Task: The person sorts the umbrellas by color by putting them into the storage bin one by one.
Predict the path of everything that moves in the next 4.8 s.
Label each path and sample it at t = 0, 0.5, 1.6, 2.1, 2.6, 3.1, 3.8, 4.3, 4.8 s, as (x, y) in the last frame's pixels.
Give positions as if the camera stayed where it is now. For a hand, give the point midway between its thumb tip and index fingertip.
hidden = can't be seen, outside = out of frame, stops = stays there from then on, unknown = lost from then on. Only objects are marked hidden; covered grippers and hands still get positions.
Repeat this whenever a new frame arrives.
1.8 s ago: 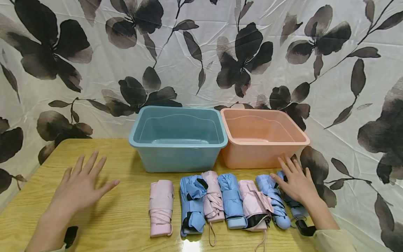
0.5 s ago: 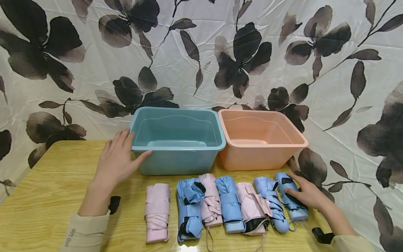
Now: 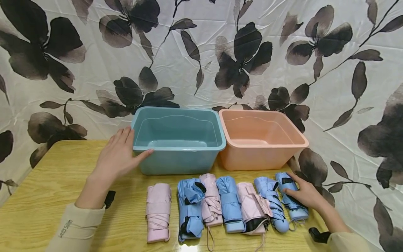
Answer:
blue folded umbrella with black patches: (292, 196) (295, 196) (286, 128) (264, 110) (246, 122) (235, 132) (232, 137) stops
right hand: (277, 180) (284, 178) (286, 114) (263, 97) (241, 110) (225, 121) (220, 131) (218, 136) (219, 136)

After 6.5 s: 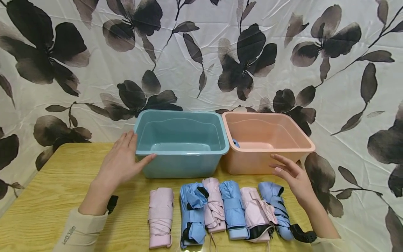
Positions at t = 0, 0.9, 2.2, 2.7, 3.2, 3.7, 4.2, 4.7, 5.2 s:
periwinkle blue folded umbrella: (276, 209) (277, 210) (278, 209) (279, 196) (281, 180) (287, 152) (284, 126) (268, 122) (256, 130)
right hand: (267, 161) (262, 188) (264, 186) (270, 176) (277, 164) (289, 140) (285, 113) (264, 107) (248, 118)

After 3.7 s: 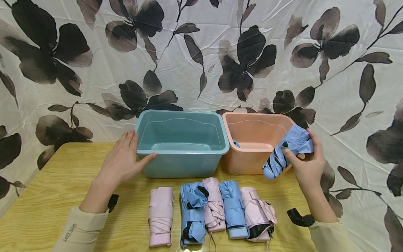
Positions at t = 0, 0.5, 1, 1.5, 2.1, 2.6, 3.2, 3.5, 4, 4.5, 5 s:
periwinkle blue folded umbrella: (286, 152) (284, 126) (268, 122) (257, 130) (248, 137) (245, 140) (242, 143) (246, 143) stops
right hand: (288, 140) (284, 113) (264, 107) (248, 118) (238, 132) (235, 138) (235, 140) (234, 138) (236, 134) (251, 134) (263, 150)

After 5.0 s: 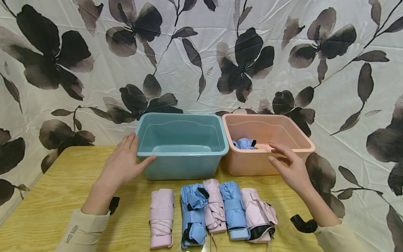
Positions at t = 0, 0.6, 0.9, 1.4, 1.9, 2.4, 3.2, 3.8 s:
pink folded umbrella with black lining: (258, 215) (258, 215) (258, 215) (258, 215) (261, 216) (265, 209) (264, 163) (237, 128)
right hand: (262, 151) (247, 181) (242, 190) (240, 194) (246, 195) (257, 190) (269, 147) (243, 113)

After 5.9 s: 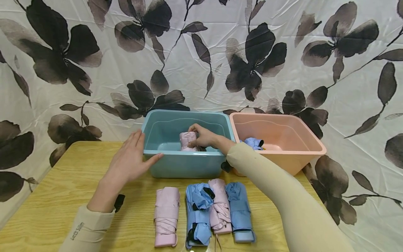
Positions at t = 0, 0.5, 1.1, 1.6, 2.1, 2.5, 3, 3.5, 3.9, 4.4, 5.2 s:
sky blue folded umbrella: (240, 212) (240, 212) (240, 212) (240, 212) (240, 212) (240, 212) (240, 212) (240, 212) (241, 212) (240, 213) (249, 204)
right hand: (183, 139) (181, 140) (181, 146) (184, 142) (194, 136) (216, 142) (236, 166) (233, 188) (228, 193) (227, 194) (242, 186)

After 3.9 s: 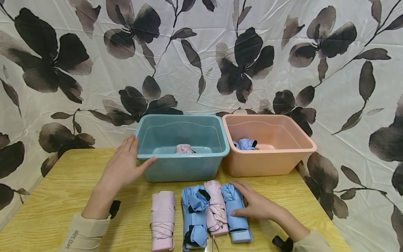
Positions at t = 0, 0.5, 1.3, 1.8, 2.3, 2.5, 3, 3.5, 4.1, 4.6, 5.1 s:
sky blue folded umbrella: (236, 212) (236, 213) (244, 204) (267, 176) (295, 145) (300, 132) (290, 125) (275, 134) (267, 138) (261, 142) (261, 145)
right hand: (223, 194) (222, 195) (236, 186) (266, 161) (297, 134) (302, 123) (288, 114) (268, 125) (257, 136) (255, 142) (252, 142)

